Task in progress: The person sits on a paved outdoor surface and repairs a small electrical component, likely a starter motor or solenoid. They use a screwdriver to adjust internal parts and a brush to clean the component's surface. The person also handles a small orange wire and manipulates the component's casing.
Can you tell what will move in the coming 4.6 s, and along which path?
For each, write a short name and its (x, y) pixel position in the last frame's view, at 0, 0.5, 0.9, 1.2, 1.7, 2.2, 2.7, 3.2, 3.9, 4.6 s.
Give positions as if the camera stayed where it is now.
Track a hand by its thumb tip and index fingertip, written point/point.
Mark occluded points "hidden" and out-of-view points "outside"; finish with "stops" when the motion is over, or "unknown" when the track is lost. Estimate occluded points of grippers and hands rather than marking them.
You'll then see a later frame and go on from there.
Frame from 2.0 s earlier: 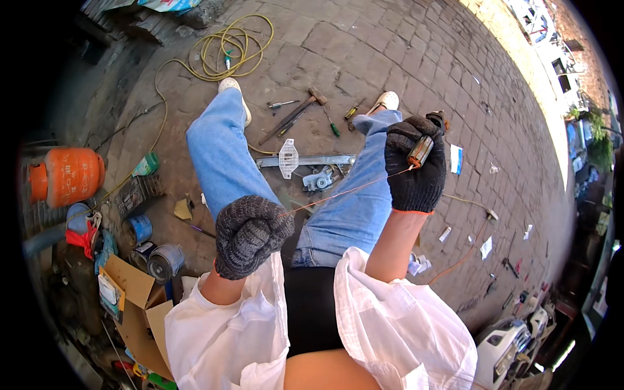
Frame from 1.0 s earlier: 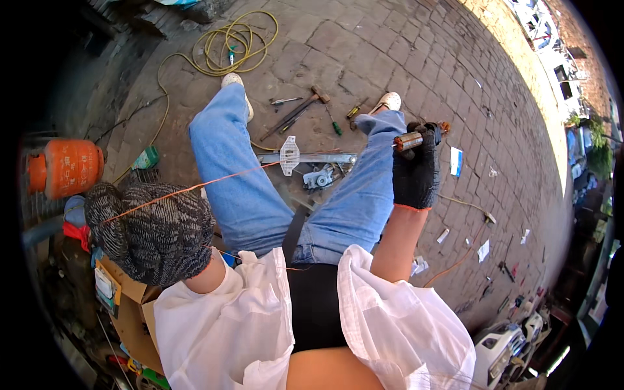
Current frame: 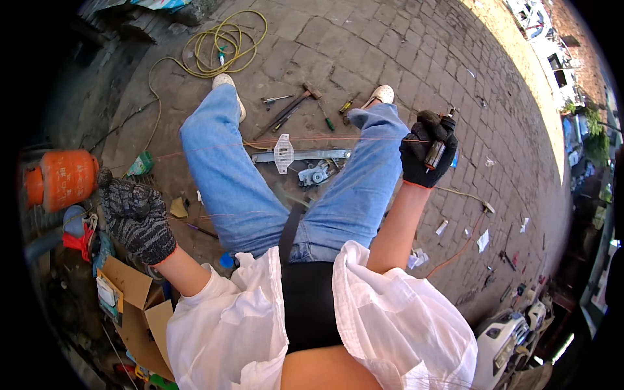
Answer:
motor armature with worm shaft: (440, 143) (413, 136) (420, 144) (421, 157) (409, 175) (376, 155) (404, 170) (405, 157) (414, 159) (394, 135)
thin copper wire: (263, 142) (225, 155) (262, 153) hidden hidden hidden (375, 197) (383, 177) (374, 187) (339, 172)
left hand: (106, 187)/(110, 206) (51, 224)/(46, 214) (113, 158)/(100, 148) (326, 221)/(341, 168) (364, 215)/(370, 196) (347, 203)/(360, 182) (305, 174)/(306, 164) (360, 222)/(361, 220) (328, 222)/(331, 225) (258, 211)/(266, 210)
right hand: (445, 136)/(442, 128) (421, 122)/(416, 124) (426, 132)/(423, 128) (428, 141)/(419, 133) (429, 156)/(409, 165) (388, 142)/(382, 139) (420, 145)/(411, 159) (415, 138)/(414, 133) (421, 134)/(415, 136) (402, 122)/(398, 121)

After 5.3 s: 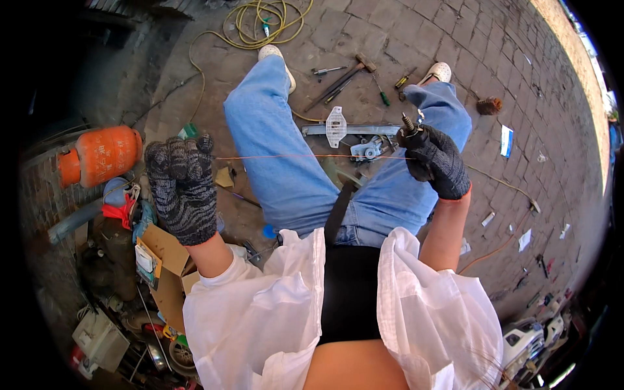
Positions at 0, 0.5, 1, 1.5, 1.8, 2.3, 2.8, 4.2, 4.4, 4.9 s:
motor armature with worm shaft: (414, 139) (461, 90) (464, 82) (481, 122) (474, 134) (459, 144) (426, 122) (419, 160) (422, 167) (419, 166)
thin copper wire: (307, 156) (395, 162) (388, 134) hidden hidden hidden hidden hidden (418, 216) (351, 179)
left hand: (160, 173)/(159, 167) (311, 221)/(320, 213) (270, 202)/(277, 196) (323, 187)/(309, 141) (434, 191)/(447, 167) (421, 212)/(438, 198) (376, 161)/(386, 143) (396, 240)/(415, 224) (399, 243)/(415, 229) (400, 237)/(415, 220)
right hand: (418, 148)/(404, 144) (470, 83)/(463, 72) (475, 77)/(473, 68) (474, 118)/(485, 100) (469, 135)/(478, 121) (454, 134)/(463, 120) (425, 125)/(425, 103) (418, 166)/(406, 132) (422, 174)/(408, 137) (414, 168)/(407, 143)

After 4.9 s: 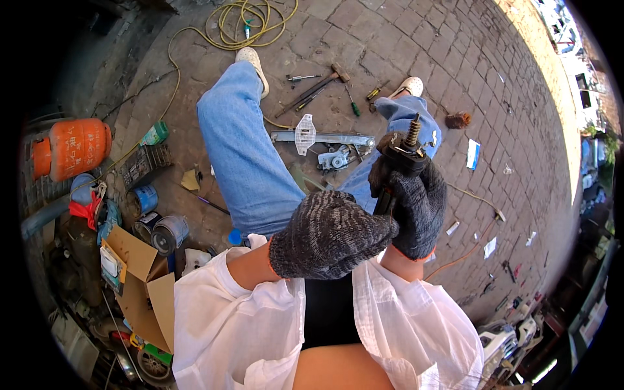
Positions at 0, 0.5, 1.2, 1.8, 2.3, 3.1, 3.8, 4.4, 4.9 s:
motor armature with worm shaft: (398, 173) (361, 190) (392, 152) (355, 121) (363, 120) (357, 127) (351, 127) (381, 160) (396, 188)
thin copper wire: (330, 183) (273, 151) hidden hidden hidden hidden hidden hidden hidden
left hand: (376, 241)/(392, 224) (228, 157)/(252, 139) (280, 140)/(305, 129) (254, 132)/(264, 124) (257, 130)/(267, 125) (349, 144)/(339, 126) (338, 146)/(327, 121) (357, 179)/(354, 147) (371, 222)/(365, 169)
right hand: (393, 174)/(386, 151) (368, 187)/(353, 180) (399, 150)/(394, 135) (353, 114)/(352, 116) (355, 116)/(352, 121) (366, 145)/(356, 127) (342, 196)/(346, 183) (377, 175)/(382, 156) (399, 189)/(393, 168)

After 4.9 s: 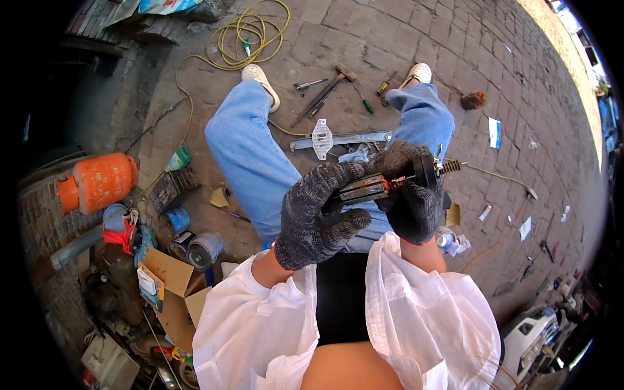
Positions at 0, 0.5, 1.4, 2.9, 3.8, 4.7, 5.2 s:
motor armature with worm shaft: (392, 183) (390, 183) (370, 154) (261, 51) (275, 58) (277, 47) (322, 120)
thin copper wire: hidden hidden (381, 172) (291, 64) (282, 63) (299, 86) hidden
bent screwdriver with black and yellow handle: (317, 108) (317, 108) (317, 108) (317, 108) (320, 112) (403, 20) (378, 168)
left hand: (371, 221)/(356, 169) (368, 211)/(356, 170) (355, 188)/(334, 150) (253, 60)/(249, 59) (266, 63)/(257, 64) (252, 78)/(264, 64) (304, 167)/(264, 124)
right hand: (396, 183)/(388, 163) (393, 189)/(389, 153) (392, 186)/(407, 180) (364, 109)/(372, 110) (324, 112)/(335, 117) (429, 44)/(417, 27) (486, 194)/(438, 170)

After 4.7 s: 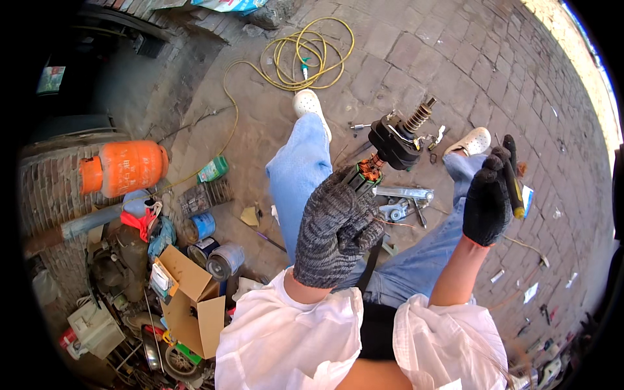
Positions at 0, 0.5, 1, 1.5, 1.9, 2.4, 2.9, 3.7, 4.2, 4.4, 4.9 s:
motor armature with worm shaft: (378, 159) (414, 244) (418, 276) (418, 281) (420, 278) (416, 277) (430, 292) (422, 275) (409, 266) (410, 266) (414, 234)
bent screwdriver with black and yellow handle: (510, 180) (468, 340) (460, 359) (433, 351) (433, 337) (432, 324) (433, 300) (442, 302) (424, 289) (422, 284) (380, 300)
left hand: (348, 198)/(358, 170) (385, 312)/(364, 280) (382, 339)/(359, 330) (375, 356)/(359, 320) (381, 354)/(365, 321) (378, 354)/(366, 321) (389, 356)/(374, 327) (384, 351)/(365, 321) (374, 345)/(348, 320) (379, 345)/(356, 317) (389, 311)/(372, 279)
right hand: (512, 179)/(505, 143) (491, 362)/(473, 340) (476, 389)/(460, 381) outside/(424, 384) outside/(419, 376) (413, 386)/(417, 375) (399, 377)/(408, 365) (431, 389)/(423, 371) (410, 377)/(408, 371) (398, 371)/(400, 369) (377, 381)/(382, 371)

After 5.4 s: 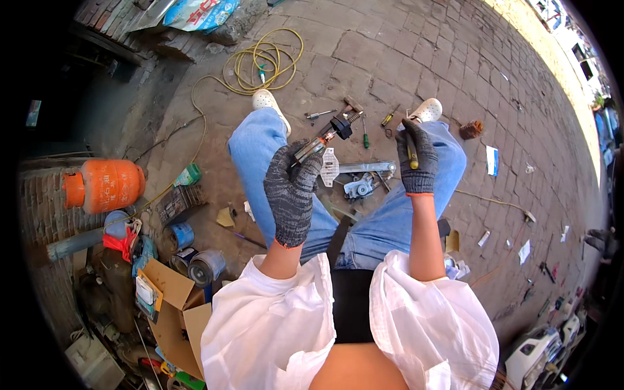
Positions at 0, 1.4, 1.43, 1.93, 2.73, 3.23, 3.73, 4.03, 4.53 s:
motor armature with worm shaft: (325, 139) (378, 110) (386, 102) (372, 95) (367, 122) (352, 133) stops
bent screwdriver with black and yellow handle: (411, 148) (333, 80) stops
left hand: (313, 160)/(305, 144) (295, 160)/(295, 148) (292, 157)/(293, 149) (286, 167)/(290, 162) (291, 160)/(300, 159) (315, 176)/(322, 168) (343, 156)/(347, 145) (362, 173)/(363, 171) (340, 182)/(354, 169)
right hand: (404, 144)/(409, 124) (395, 93)/(383, 102) (403, 89)/(390, 95) (408, 56)/(404, 62) (373, 101)/(372, 106) (342, 148)/(334, 162) (374, 143)/(359, 146) (412, 117)/(396, 108) (378, 164)/(367, 150)

